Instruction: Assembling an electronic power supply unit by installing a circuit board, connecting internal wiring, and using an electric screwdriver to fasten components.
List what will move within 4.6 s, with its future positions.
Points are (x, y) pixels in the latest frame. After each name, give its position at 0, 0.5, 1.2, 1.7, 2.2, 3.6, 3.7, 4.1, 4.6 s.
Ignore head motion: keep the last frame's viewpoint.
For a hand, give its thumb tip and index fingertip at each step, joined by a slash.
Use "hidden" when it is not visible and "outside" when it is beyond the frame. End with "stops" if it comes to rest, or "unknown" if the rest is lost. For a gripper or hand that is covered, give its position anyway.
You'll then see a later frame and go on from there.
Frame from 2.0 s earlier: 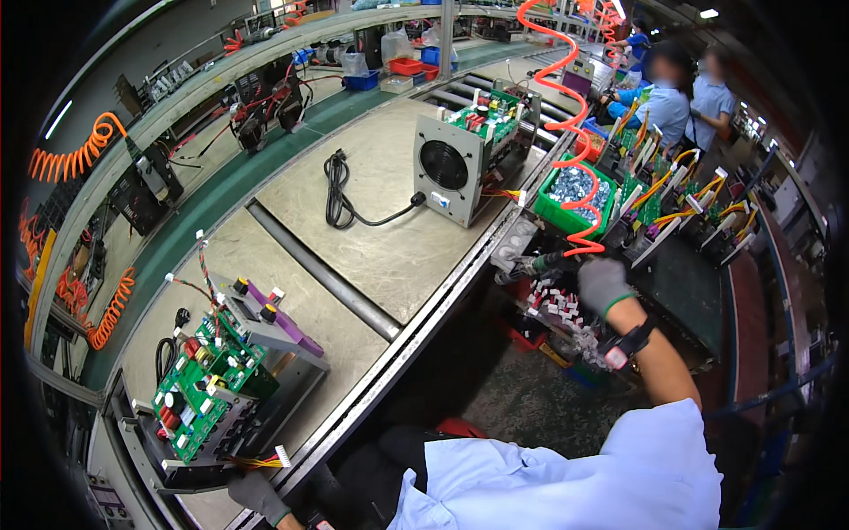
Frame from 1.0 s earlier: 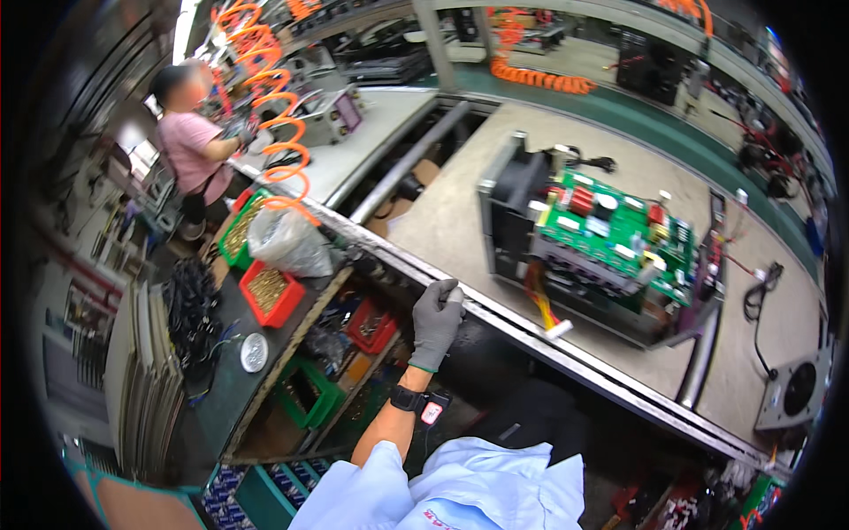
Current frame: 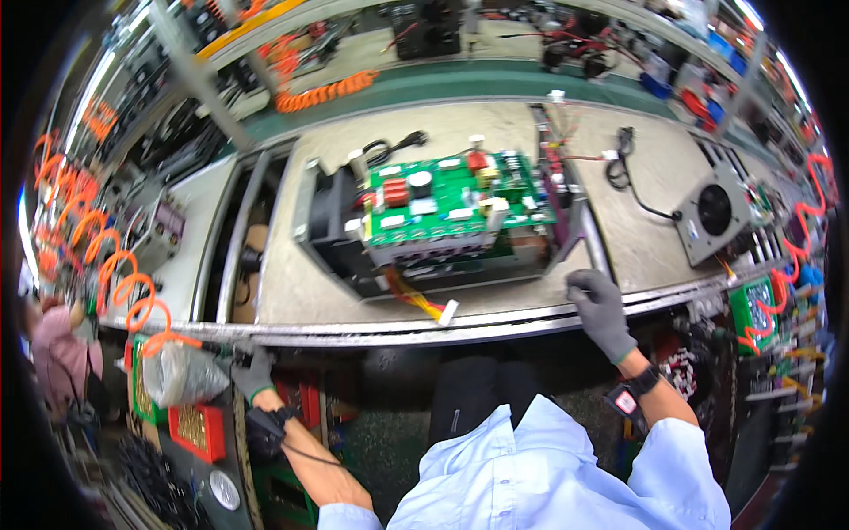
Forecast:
right-angle pneumatic wrench: (241, 354) (308, 360) (509, 356) (503, 349) (490, 347) (484, 322) (486, 318) (495, 308) (499, 307)
left hand: (250, 342)/(247, 341) (357, 381)/(350, 361) (486, 383)/(498, 365) (497, 378)/(504, 365) (490, 379)/(499, 363) (525, 334)/(519, 326) (529, 330)/(521, 323) (535, 320)/(528, 317) (536, 324)/(529, 322)
right hand: (576, 291)/(572, 282) (651, 320)/(645, 314) (570, 303)/(563, 302) (550, 291)/(541, 292) (547, 289)/(543, 290) (546, 232)/(572, 215) stops

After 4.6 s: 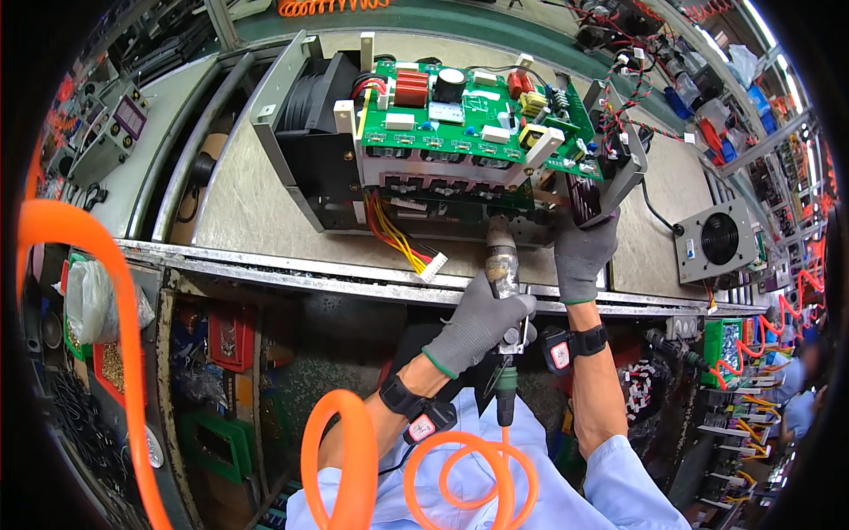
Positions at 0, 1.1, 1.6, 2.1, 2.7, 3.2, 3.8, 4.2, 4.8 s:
right-angle pneumatic wrench: (503, 274) (501, 279) (499, 279) (498, 279) (488, 296) (461, 299) (477, 300) (488, 295) (476, 316)
left hand: (531, 302)/(521, 298) (529, 305)/(518, 299) (525, 304)/(514, 295) (526, 305)/(515, 299) (508, 296)/(499, 297) (487, 265)/(483, 266) (485, 317)/(479, 322) (489, 326)/(481, 330) (491, 343)/(485, 338)
right hand: (562, 202)/(594, 194) (562, 209)/(592, 198) (563, 208)/(589, 203) (561, 211)/(585, 214) (558, 207)/(569, 209) (602, 285)/(619, 278) (727, 342)/(728, 342) (718, 342)/(717, 341) (767, 365)/(773, 358)

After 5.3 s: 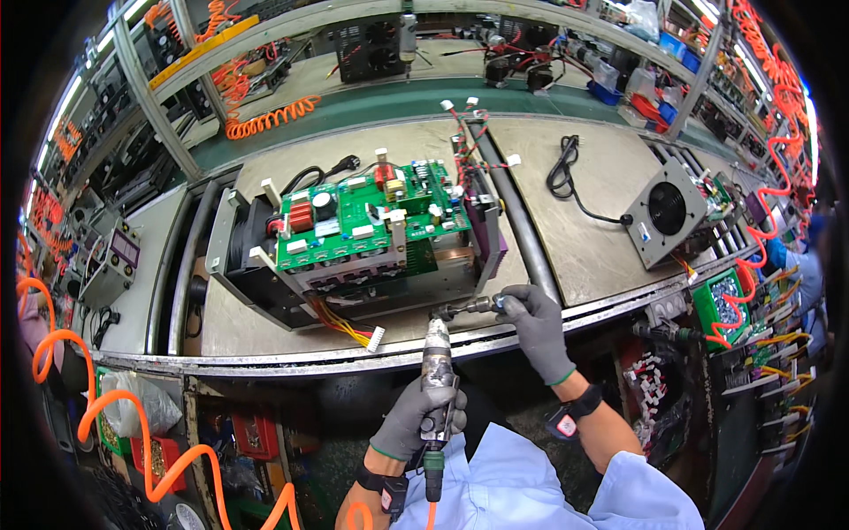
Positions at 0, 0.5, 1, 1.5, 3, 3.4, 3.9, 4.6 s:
right-angle pneumatic wrench: (436, 368) (431, 359) (436, 346) (462, 328) (442, 329) (390, 394) (248, 437) hidden
beige conveyor pallet: (285, 338) (285, 338) (285, 338) (285, 338) (285, 338) (285, 338) (285, 338) (391, 168)
left hand: (449, 392)/(454, 385) (451, 385)/(454, 379) (457, 353)/(459, 353) (461, 303)/(462, 302) (447, 285)/(455, 292) (396, 407)/(408, 409) (239, 428)/(246, 432) (198, 382)/(200, 380)
right hand: (505, 297)/(502, 293) (493, 286)/(490, 297) (506, 292)/(508, 288) (499, 293)/(505, 256) (477, 295)/(487, 261) (502, 291)/(517, 255) (297, 396)/(281, 381) (213, 346)/(220, 337)

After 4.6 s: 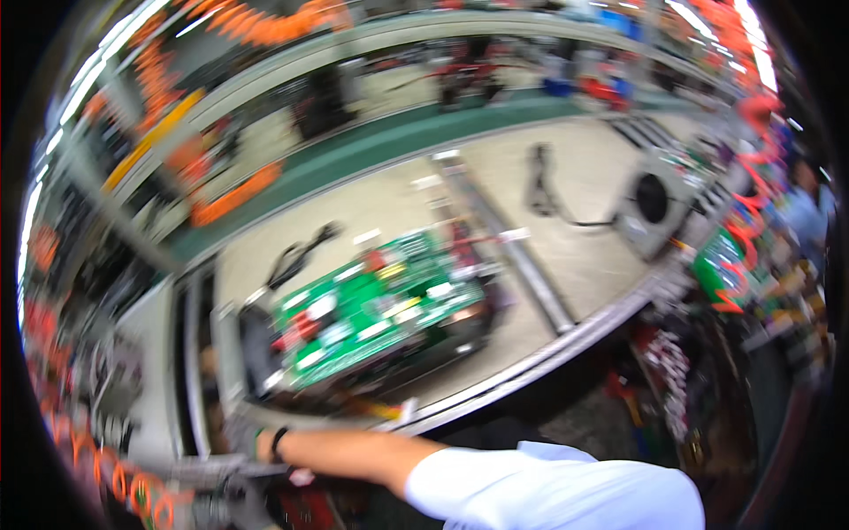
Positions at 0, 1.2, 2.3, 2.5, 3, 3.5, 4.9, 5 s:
power supply unit with green circuit board: (371, 318) (595, 224) (647, 204) stops
empty grey chassis with purple panel: hidden hidden hidden hidden (142, 361) (164, 346) (396, 306) (414, 314)
black power cord: hidden hidden hidden hidden (154, 431) (178, 424) (292, 406) (205, 371)
beige conveyor pallet: (371, 225) (492, 254) (555, 206) (554, 204) (560, 212) (571, 218) stops
light grey conveyor pallet: (149, 371) (149, 371) hidden hidden (192, 373) (225, 352) (366, 288) (366, 288)
left hand: (240, 477)/(240, 474) (232, 413)/(216, 414) unknown
right hand: (246, 443)/(250, 432) (448, 405)/(431, 393) (536, 358)/(533, 330) (537, 357)/(533, 331) (547, 341)/(541, 317) (547, 344)/(544, 321) (436, 309)/(450, 283) (460, 315)/(474, 290)

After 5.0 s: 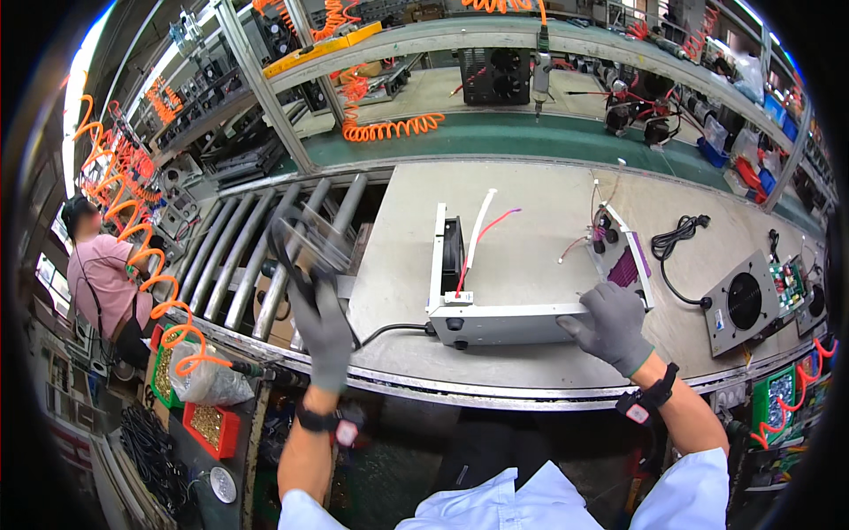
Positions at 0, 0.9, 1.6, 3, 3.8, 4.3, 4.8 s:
straight pneumatic screwdriver: (719, 421) (719, 421) (719, 421) (719, 421) (716, 416) (637, 441) (588, 413)
empty grey chassis with purple panel: (533, 302) (516, 310) (505, 302) (513, 308) stops
black power cord: (308, 265) (390, 273) stops
left hand: (323, 286)/(319, 272) (266, 406)/(259, 401) (201, 412)/(199, 412) (351, 414)/(348, 399) (513, 367)/(516, 362) (509, 359)/(508, 352) (393, 398)/(390, 395)
right hand: (563, 323)/(586, 307) (560, 316)/(588, 305) (552, 313)/(576, 298) (649, 373)/(659, 357) (703, 425)/(707, 433) (639, 475)/(649, 468) (591, 444)/(590, 439)

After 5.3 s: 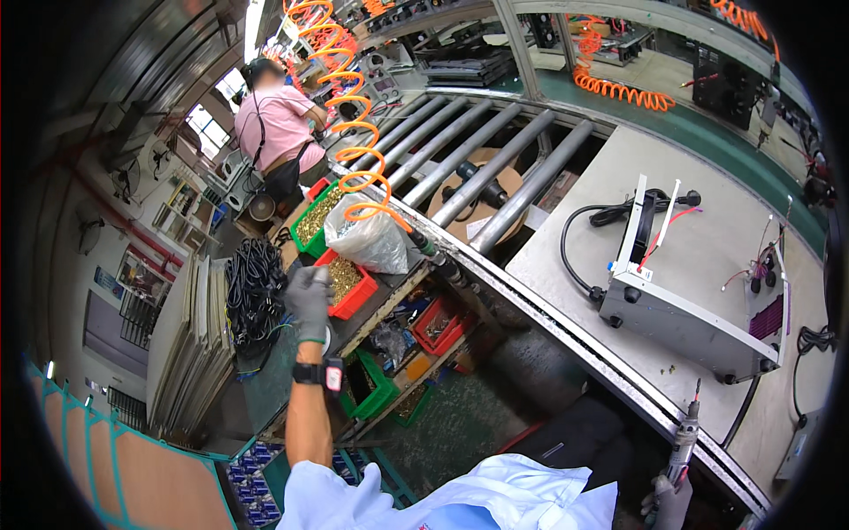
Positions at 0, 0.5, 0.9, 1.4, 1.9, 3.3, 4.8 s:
straight pneumatic screwdriver: (683, 444) (630, 452) (618, 458) (616, 443) (634, 439) (642, 448) (709, 434)
empty grey chassis with purple panel: (692, 311) (692, 311) (692, 311) (692, 311) (692, 311) (692, 311) (720, 315)
left hand: (325, 271)/(325, 271) (616, 380)/(617, 385) (610, 377)/(604, 387) (577, 390)/(587, 387) (346, 219)/(349, 207) (337, 218)/(340, 213) (681, 322)/(686, 322)
right hand: (661, 477)/(659, 477) (602, 487)/(621, 469) (584, 494)/(604, 480) (590, 482)/(601, 466) (613, 474)/(624, 467) (615, 481)/(627, 469) (654, 459)/(657, 452)

